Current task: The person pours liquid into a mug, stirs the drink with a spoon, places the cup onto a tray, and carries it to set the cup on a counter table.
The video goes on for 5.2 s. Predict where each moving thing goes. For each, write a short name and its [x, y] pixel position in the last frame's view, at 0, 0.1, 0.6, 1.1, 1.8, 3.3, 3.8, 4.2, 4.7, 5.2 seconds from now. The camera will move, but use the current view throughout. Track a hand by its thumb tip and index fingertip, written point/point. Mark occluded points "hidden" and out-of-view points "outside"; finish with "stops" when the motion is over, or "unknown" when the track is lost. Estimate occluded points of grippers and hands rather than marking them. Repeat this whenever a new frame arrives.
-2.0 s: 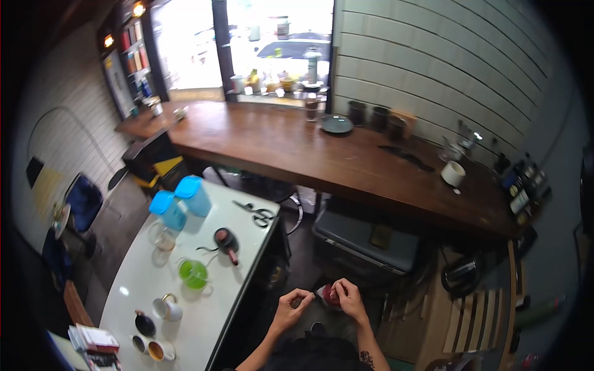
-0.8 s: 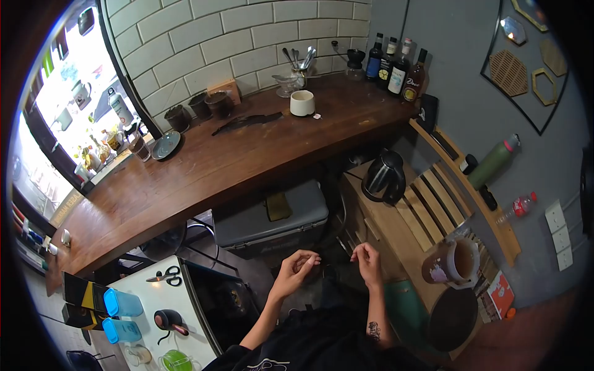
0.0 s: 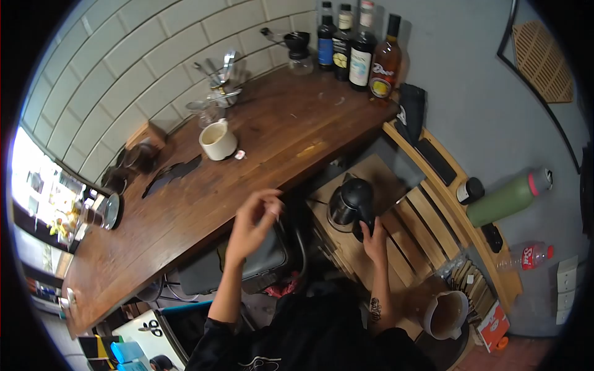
left hand: [279, 208]/[279, 193] [322, 216]/[324, 203] [363, 197]/[355, 187] [363, 197]/[355, 189] [380, 231]/[370, 222] [371, 229]/[369, 199] [372, 231]/[369, 202] [374, 232]/[370, 203] [380, 236]/[372, 208] [387, 248]/[373, 219]
right hand: [362, 221]/[371, 215] [363, 221]/[372, 213] [360, 224]/[371, 214] [360, 223]/[371, 214] [359, 228]/[367, 205] [355, 225]/[364, 205] [357, 227]/[366, 206] [359, 227]/[370, 204] [361, 226]/[371, 205] [359, 237]/[365, 218]

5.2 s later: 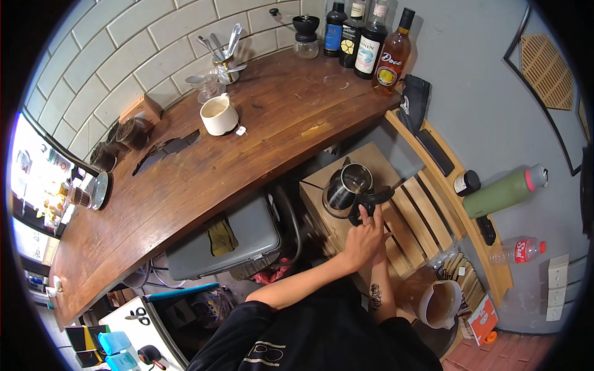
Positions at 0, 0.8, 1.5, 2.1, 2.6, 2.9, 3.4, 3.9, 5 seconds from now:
left hand: [387, 233]/[375, 203] [350, 268]/[346, 253] [336, 231]/[334, 218] [334, 215]/[326, 202] [323, 226]/[315, 219] [288, 282]/[284, 283] [261, 363]/[266, 364] outside outside
right hand: [358, 221]/[365, 202] [363, 230]/[369, 220] [336, 226]/[342, 226] [332, 227]/[333, 223] [347, 251]/[348, 248] [323, 283]/[323, 281] [275, 350]/[275, 348] outside outside

